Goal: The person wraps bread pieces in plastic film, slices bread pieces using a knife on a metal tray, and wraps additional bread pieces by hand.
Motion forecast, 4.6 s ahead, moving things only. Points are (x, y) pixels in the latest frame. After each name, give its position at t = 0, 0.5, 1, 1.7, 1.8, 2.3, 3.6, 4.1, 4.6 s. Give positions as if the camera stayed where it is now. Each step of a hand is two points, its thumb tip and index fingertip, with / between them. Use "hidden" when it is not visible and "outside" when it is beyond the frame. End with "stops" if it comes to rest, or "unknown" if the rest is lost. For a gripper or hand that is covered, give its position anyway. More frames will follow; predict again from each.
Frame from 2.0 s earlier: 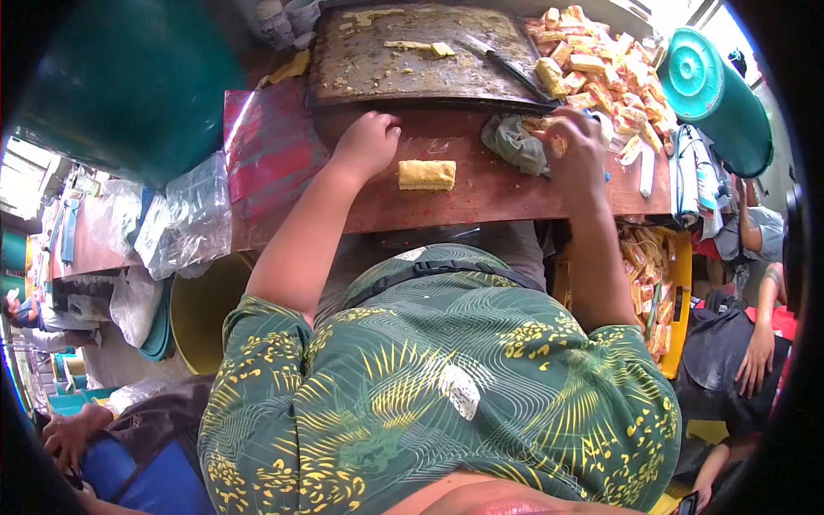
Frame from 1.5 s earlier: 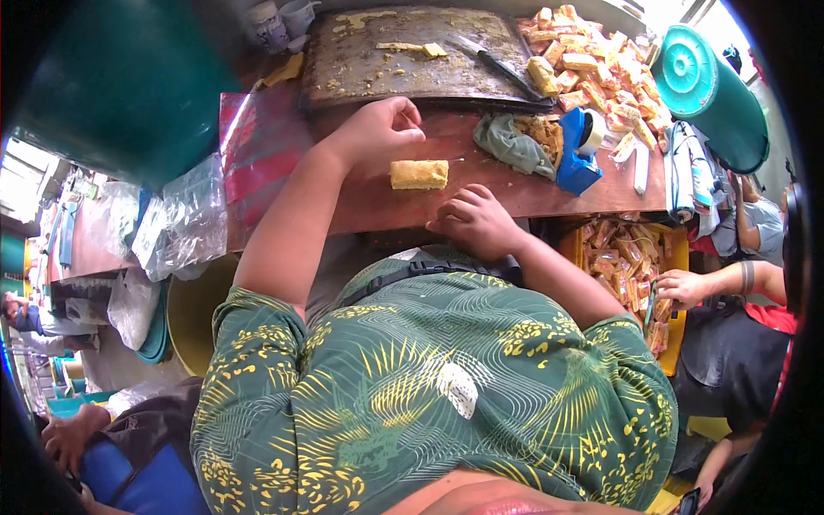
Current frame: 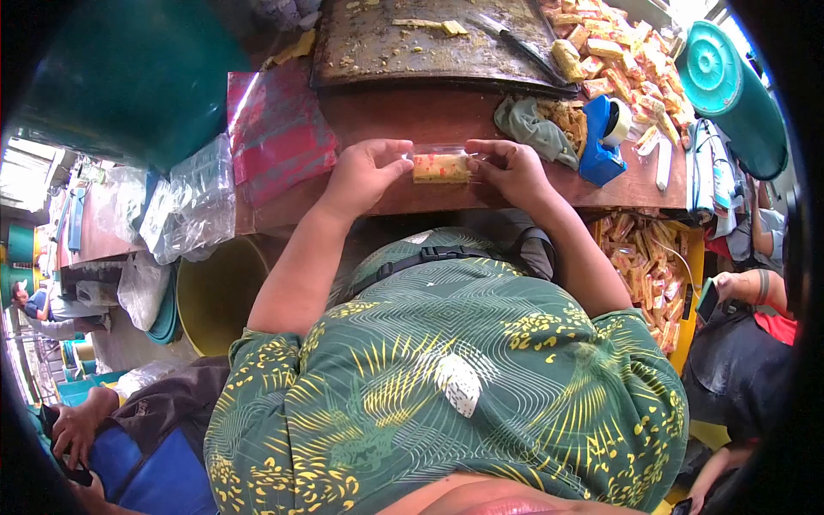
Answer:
yellow bread piece: (440, 169) (445, 172) (444, 172) (472, 166) (476, 178) (479, 182) (472, 184) (576, 133) (651, 99)
clear red-printed plastic film: (440, 164) (445, 170) (444, 172) (475, 167) (478, 177) (481, 182) (473, 184) (578, 132) (652, 99)
left hand: (404, 160)/(409, 153) (407, 168)/(401, 162) (402, 163)/(402, 162) (461, 180)/(467, 142) (475, 201)/(480, 155) (480, 203)/(481, 158) (458, 140)/(459, 107) (469, 153)/(473, 142) (469, 153)/(470, 135)
right hand: (471, 165)/(471, 161) (485, 164)/(489, 156) (487, 170)/(480, 161) (489, 202)/(480, 181) (487, 216)/(479, 195) (629, 152)/(617, 160) (478, 214)/(465, 148) (658, 118)/(667, 121) (667, 115)/(666, 113)

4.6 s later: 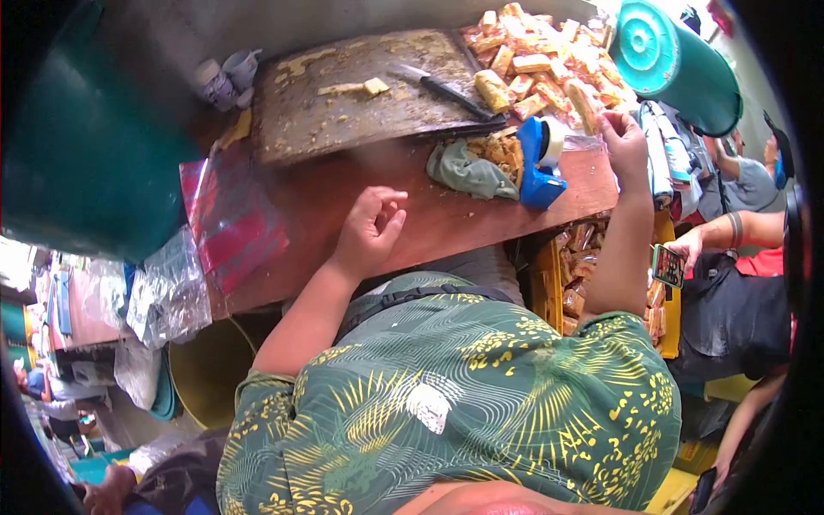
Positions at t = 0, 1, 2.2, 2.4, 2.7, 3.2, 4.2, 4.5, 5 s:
yellow bread piece: (582, 106) (409, 242) (399, 250) (398, 249) (394, 249) (405, 194) (426, 247) (430, 245) (393, 229)
clear red-printed plastic film: (582, 106) (409, 242) (399, 250) (398, 249) (394, 249) (405, 194) (426, 247) (430, 245) (393, 229)
left hand: (403, 216)/(401, 198) (392, 254)/(402, 234) (395, 260)/(400, 235) (393, 261)/(400, 236) (394, 260)/(399, 236) (386, 195)/(410, 184) (410, 213)/(427, 205) (421, 220)/(429, 203) (400, 246)/(391, 198)
right hand: (600, 118)/(600, 115) (420, 238)/(423, 225) (422, 268)/(422, 264) (421, 266)/(419, 259) (419, 256)/(418, 250) (402, 256)/(403, 208) (551, 186)/(556, 191) (516, 209)/(519, 217) (390, 245)/(385, 252)

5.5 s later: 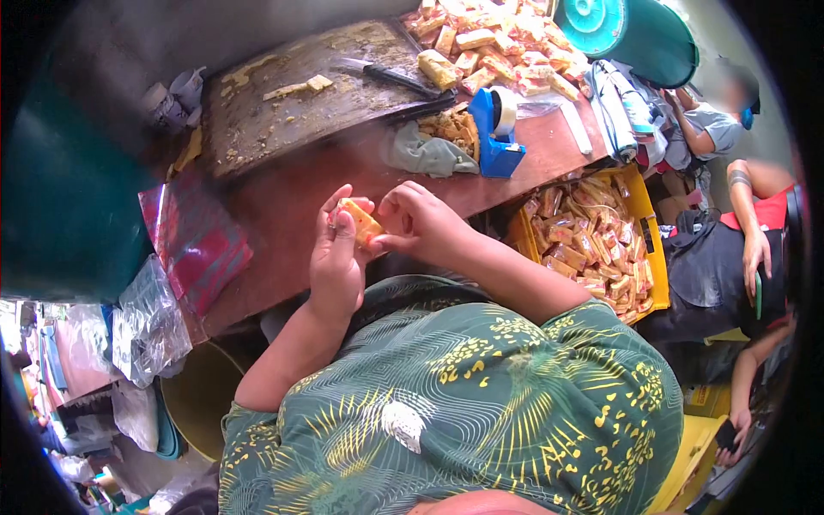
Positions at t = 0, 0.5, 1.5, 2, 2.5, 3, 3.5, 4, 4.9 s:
thick unwrapped bread piece: (438, 70) (438, 70) (368, 94) (339, 177) (337, 183) stops
stack of red plastic wrappers: (194, 241) (194, 241) (194, 241) (202, 229) (208, 247) (219, 254) (212, 252) stops
left hand: (341, 213)/(351, 189) (317, 208)/(321, 188) (224, 221)/(222, 215) (194, 215)/(173, 215) (192, 200)/(174, 190) (197, 183)/(186, 185) (186, 173)/(177, 171) (178, 158)/(174, 163) (187, 148)/(186, 135)
right hand: (373, 246)/(385, 215) (542, 54)/(561, 32) (358, 103)/(345, 62) (333, 170)/(313, 155) (327, 171)/(311, 160) stops

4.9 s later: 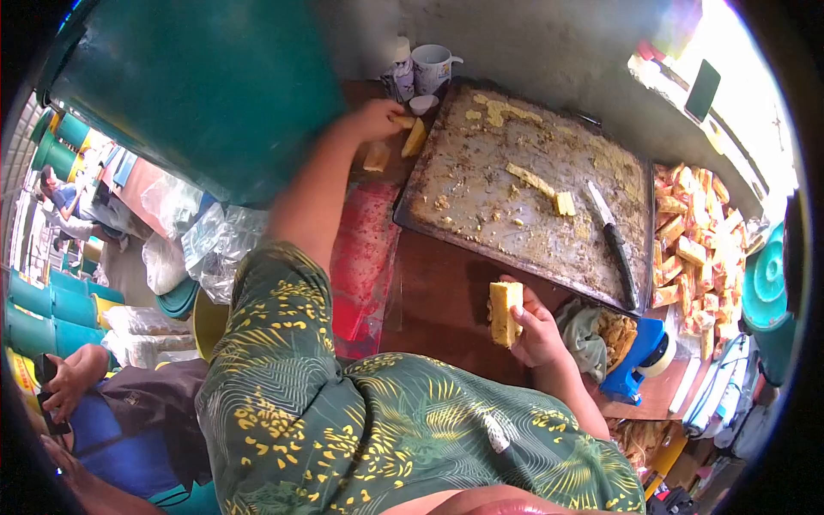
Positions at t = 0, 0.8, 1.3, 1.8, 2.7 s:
thick unwrapped bread piece: (505, 313) (505, 312) (502, 314) (487, 317) (452, 304)
thin yellow bread scrap: (404, 121) (395, 126) stops
long yellow bread scrap: (415, 138) (415, 132) (390, 108) (406, 153) (451, 297)
left hand: (395, 127)/(401, 111) (410, 139)/(417, 119) (387, 121)/(393, 98) (381, 129)/(379, 101) (428, 310)/(440, 276)
right hand: (515, 308)/(502, 279) (514, 307)/(501, 280) (506, 312)/(500, 280) (482, 337)/(502, 278) (477, 348)/(497, 282)

